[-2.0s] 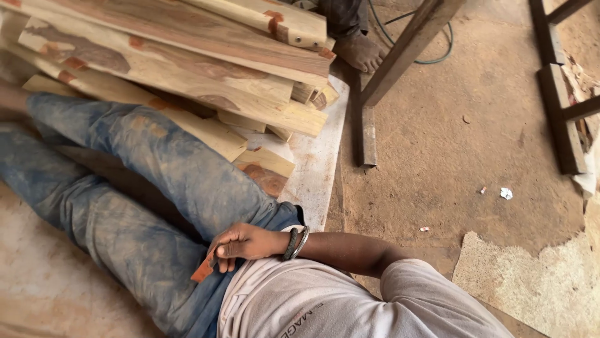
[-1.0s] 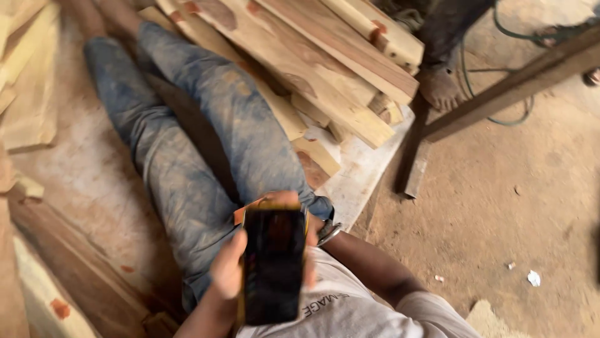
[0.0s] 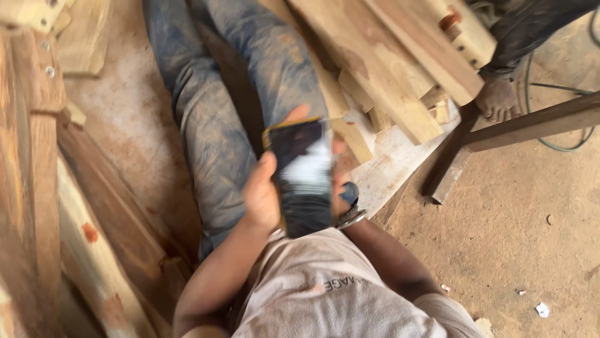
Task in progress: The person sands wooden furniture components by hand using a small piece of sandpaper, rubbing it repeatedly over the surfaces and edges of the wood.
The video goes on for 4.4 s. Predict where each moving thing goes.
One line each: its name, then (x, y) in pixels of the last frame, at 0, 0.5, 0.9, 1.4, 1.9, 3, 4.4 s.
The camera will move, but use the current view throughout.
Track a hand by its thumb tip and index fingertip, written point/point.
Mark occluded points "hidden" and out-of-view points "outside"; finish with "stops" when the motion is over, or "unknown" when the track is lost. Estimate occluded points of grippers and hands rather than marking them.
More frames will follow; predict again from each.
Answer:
small orange and dark sandpaper piece: (273, 181) (277, 184) (285, 176) (302, 167) (308, 169) (311, 166) (372, 93)
left hand: (263, 158)/(303, 114) (235, 148)/(219, 127) (230, 170)/(218, 155) (219, 216)/(216, 200) (209, 233)/(205, 210) (209, 232)/(203, 225) (224, 241)/(209, 217)
right hand: (316, 169)/(304, 169) (296, 179)/(283, 185) (302, 173)/(293, 182) (319, 167)/(312, 169) (325, 167)/(311, 171) (327, 164)/(314, 169) (378, 99)/(360, 104)

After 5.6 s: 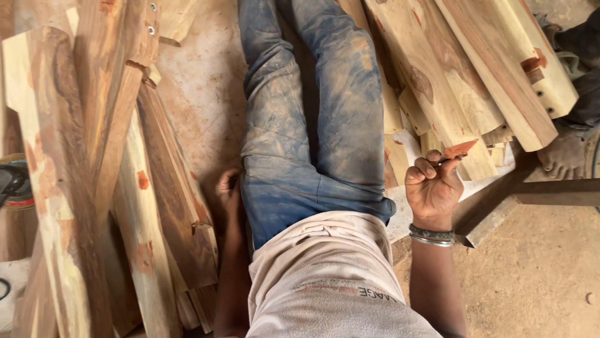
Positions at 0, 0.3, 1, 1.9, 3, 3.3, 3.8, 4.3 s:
small orange and dark sandpaper piece: (457, 151) (464, 155) (223, 132) hidden hidden hidden hidden (375, 73)
left hand: (242, 174)/(241, 168) (246, 179)/(245, 174) (247, 177)/(248, 173) (237, 169)/(239, 167) (239, 165)/(241, 166) (236, 166)/(238, 168) (249, 199)/(251, 202) (207, 178)/(198, 173)
right hand: (458, 160)/(450, 153) (462, 166)/(455, 161) (234, 135)/(224, 129) (226, 153)/(230, 152) (229, 155)/(236, 153) (220, 153)/(224, 149) (224, 143)/(228, 143) (399, 82)/(390, 78)

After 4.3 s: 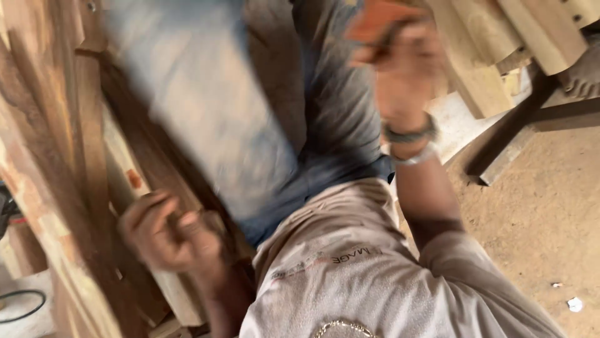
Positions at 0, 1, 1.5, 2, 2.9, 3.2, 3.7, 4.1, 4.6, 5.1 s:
small orange and dark sandpaper piece: (380, 21) outside outside outside outside outside outside outside outside outside
left hand: (182, 210)/(170, 199) (66, 102)/(16, 79) unknown
right hand: (414, 32)/(402, 27) outside outside outside outside outside outside outside outside outside

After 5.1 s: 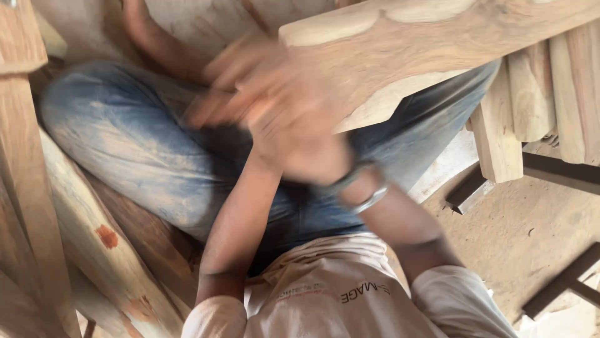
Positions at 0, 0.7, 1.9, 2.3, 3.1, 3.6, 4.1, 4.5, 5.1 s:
small orange and dark sandpaper piece: (214, 111) (343, 120) (298, 81) (288, 164) (464, 72) (480, 71) (518, 42) (423, 91) (471, 85)
long two-tone wooden plank: (459, 39) (455, 31) (449, 27) (443, 33) (416, 66) (422, 69) (431, 66) (429, 62) (440, 66)
left hand: (258, 100)/(299, 51) (249, 81)/(291, 37) (264, 71)/(287, 36) (247, 74)/(290, 39) (283, 146)/(273, 64) (282, 149)/(274, 65) (289, 159)/(276, 71) (296, 160)/(282, 70) (298, 162)/(288, 81)
right hand: (274, 119)/(280, 99) (350, 118)/(341, 106) (316, 73)/(299, 63) (303, 166)/(288, 147) (450, 69)/(462, 52) (468, 63)/(473, 50) (525, 59)/(514, 37) (452, 102)/(436, 72) (446, 77)/(454, 58)

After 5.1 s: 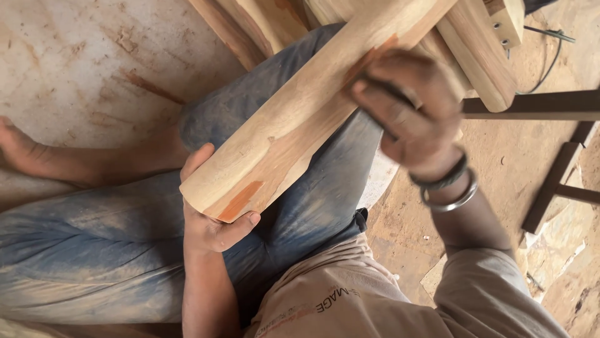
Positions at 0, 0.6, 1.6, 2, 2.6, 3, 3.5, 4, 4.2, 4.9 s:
small orange and dark sandpaper piece: (375, 99) (353, 90) (377, 83) (364, 106) (384, 94) (361, 93) (359, 140) (331, 169) (324, 185) (302, 178)
long two-tone wooden plank: (352, 61) (336, 67) (347, 74) (344, 86) (344, 79) (344, 79) (345, 72) (350, 64) (346, 67) (355, 62)
left hand: (254, 217)/(208, 149) (246, 220)/(196, 159) (254, 210)/(216, 155) (241, 222)/(203, 163) (243, 219)/(203, 159) (248, 216)/(206, 158) (245, 218)/(203, 146) (256, 215)/(217, 146) (253, 211)/(227, 153) (251, 213)/(232, 153)
right hand: (351, 95)/(348, 82) (333, 86)/(332, 69) (355, 89)/(354, 67) (352, 108)/(346, 90) (362, 92)/(361, 79) (351, 87)/(342, 76) (349, 131)/(341, 124) (328, 166)/(321, 158) (320, 184)/(315, 175) (282, 178)/(275, 172)

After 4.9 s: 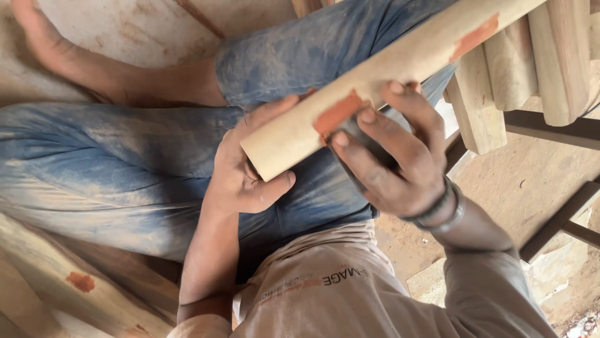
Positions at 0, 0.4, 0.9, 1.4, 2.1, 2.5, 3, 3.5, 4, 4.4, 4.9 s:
small orange and dark sandpaper piece: (354, 150) (343, 134) (439, 124) (419, 164) (370, 175) (374, 168) (371, 162) (350, 156) (337, 139) (334, 135) (362, 136)
long two-tone wooden plank: (459, 33) (458, 37) (424, 34) (465, 66) (494, 51) (500, 60) (501, 46) (496, 34) (479, 37) (481, 26) (482, 23)
left hand: (288, 174)/(287, 105) (290, 179)/(273, 96) (287, 171)/(261, 97) (314, 169)/(304, 113) (302, 160)/(299, 113) (300, 157)/(304, 104) (299, 152)/(296, 93) (295, 142)/(279, 85) (288, 142)/(274, 91) (289, 137)/(272, 85) (296, 133)/(278, 84)
right hand: (331, 146)/(331, 136) (329, 133)/(323, 128) (461, 137)/(436, 135) (426, 146)/(394, 135) (373, 169)/(360, 154) (400, 170)/(366, 154) (376, 166)/(358, 146) (355, 152)/(353, 124) (340, 141)/(337, 113) (346, 136)/(330, 110) (403, 155)/(363, 141)

